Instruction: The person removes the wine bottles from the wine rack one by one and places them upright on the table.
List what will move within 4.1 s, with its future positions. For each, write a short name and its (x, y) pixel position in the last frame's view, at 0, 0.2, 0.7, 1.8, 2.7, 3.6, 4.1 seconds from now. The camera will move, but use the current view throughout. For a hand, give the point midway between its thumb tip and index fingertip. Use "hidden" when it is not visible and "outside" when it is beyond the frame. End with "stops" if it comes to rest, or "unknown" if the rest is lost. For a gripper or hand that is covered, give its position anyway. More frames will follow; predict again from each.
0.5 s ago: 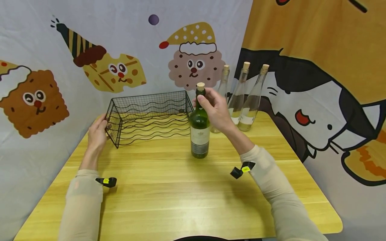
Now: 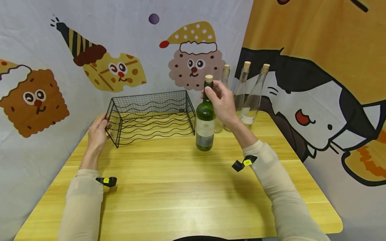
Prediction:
green wine bottle: (205, 120) (207, 119) (207, 113) (203, 109) stops
right hand: (206, 87) (208, 85) (209, 81) (204, 80) (204, 80) (207, 78) (209, 79)

